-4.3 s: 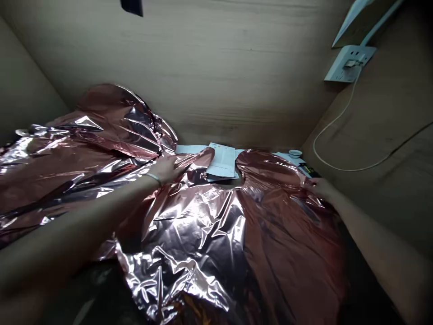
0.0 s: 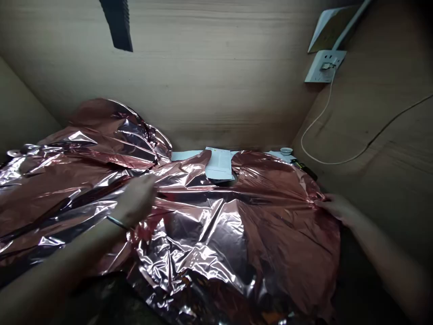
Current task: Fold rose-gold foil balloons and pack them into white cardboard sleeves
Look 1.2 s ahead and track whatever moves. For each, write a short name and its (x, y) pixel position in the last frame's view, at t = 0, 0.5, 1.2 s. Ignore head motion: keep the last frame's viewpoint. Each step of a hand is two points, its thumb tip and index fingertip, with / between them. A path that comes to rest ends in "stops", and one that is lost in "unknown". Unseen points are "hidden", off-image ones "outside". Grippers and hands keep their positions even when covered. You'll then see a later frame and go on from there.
left hand: (163, 192)/(166, 183) (206, 245)/(211, 221) (201, 220)/(199, 205)

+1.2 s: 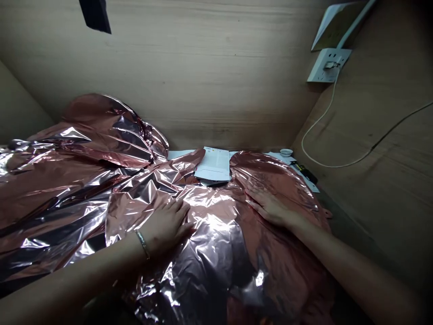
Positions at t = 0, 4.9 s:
rose-gold foil balloon: (216, 230) (174, 261)
left hand: (195, 224)/(194, 207) (115, 207)/(149, 200)

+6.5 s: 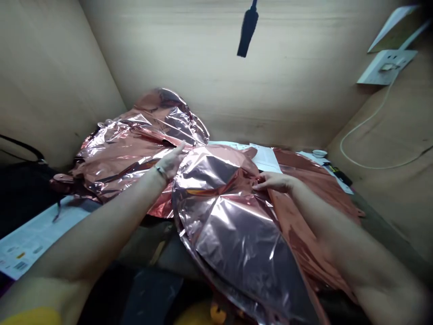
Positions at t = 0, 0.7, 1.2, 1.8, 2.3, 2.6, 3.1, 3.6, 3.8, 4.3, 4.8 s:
rose-gold foil balloon: (230, 221) (224, 217) (229, 226) (223, 224) (211, 227) (222, 184) (259, 195) (245, 198) (249, 199) (244, 196) (246, 196)
left hand: (197, 144)/(204, 159) (266, 309)/(259, 279) (273, 319)/(263, 319) outside/(251, 303) (227, 295)/(218, 272) unknown
right hand: (253, 190)/(253, 191) (247, 188)/(249, 187) (250, 192)/(251, 190) (247, 191)/(251, 194) (237, 184)/(238, 186) (274, 153)/(268, 155) (298, 216)/(304, 225) (296, 221)/(294, 222) (295, 220)/(296, 222) (293, 217)/(297, 221) (306, 201)/(304, 197)

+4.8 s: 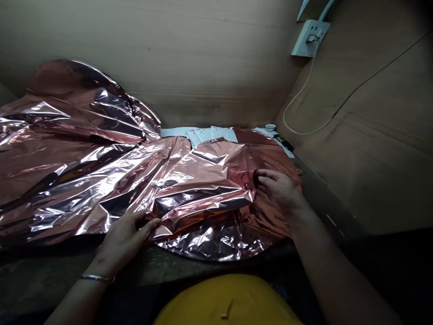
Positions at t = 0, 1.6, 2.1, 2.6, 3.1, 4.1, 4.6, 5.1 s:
rose-gold foil balloon: (203, 185) (211, 183) (211, 185) (204, 190) (205, 196) (210, 193) (223, 207) (223, 204)
left hand: (160, 219)/(154, 224) (163, 217)/(157, 220) (162, 218)/(155, 226) (151, 233)/(145, 213) (140, 255)/(149, 230) (168, 254)/(182, 252) (218, 202)/(224, 195) (205, 142)/(201, 141)
right hand: (255, 177)/(254, 173) (254, 164)/(253, 169) (247, 197)/(254, 200) (244, 205)/(252, 212) (245, 208)/(250, 214) (255, 205)/(259, 186) (241, 242)/(225, 232) (259, 150)/(256, 150)

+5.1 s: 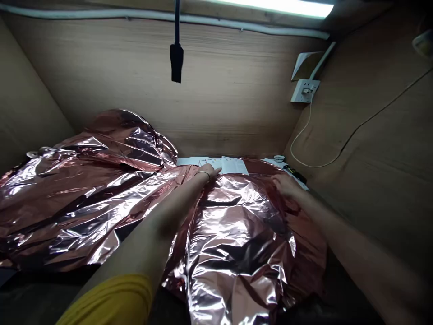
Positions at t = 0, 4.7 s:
rose-gold foil balloon: (235, 239) (210, 221)
left hand: (218, 171)/(214, 169) (161, 254)/(159, 235)

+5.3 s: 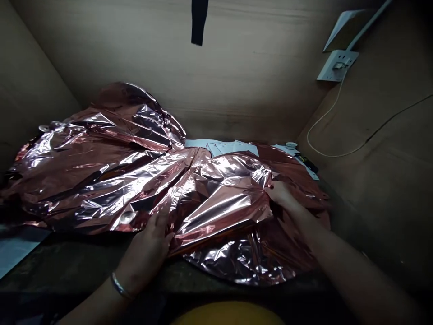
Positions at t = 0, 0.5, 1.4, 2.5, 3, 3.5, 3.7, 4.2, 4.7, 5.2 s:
rose-gold foil balloon: (223, 203) (221, 199) (226, 220) (238, 218) (237, 231) (234, 202) (239, 205) stops
left hand: (171, 227)/(171, 203) (193, 249)/(197, 245) (191, 278)/(189, 266) (213, 288)/(221, 282) (231, 243)/(240, 245) (215, 191)/(216, 201) (215, 212)/(211, 188) (220, 238)/(227, 224) (217, 238)/(227, 234) (246, 244)/(258, 235)
right hand: (264, 186)/(266, 189) (258, 196)/(262, 183) (243, 263)/(231, 246) (253, 266)/(235, 246) (265, 275)/(239, 252) (267, 222)/(266, 234) (266, 221)/(267, 232) (266, 222)/(268, 228) (293, 226)/(292, 210) (266, 250)/(248, 233)

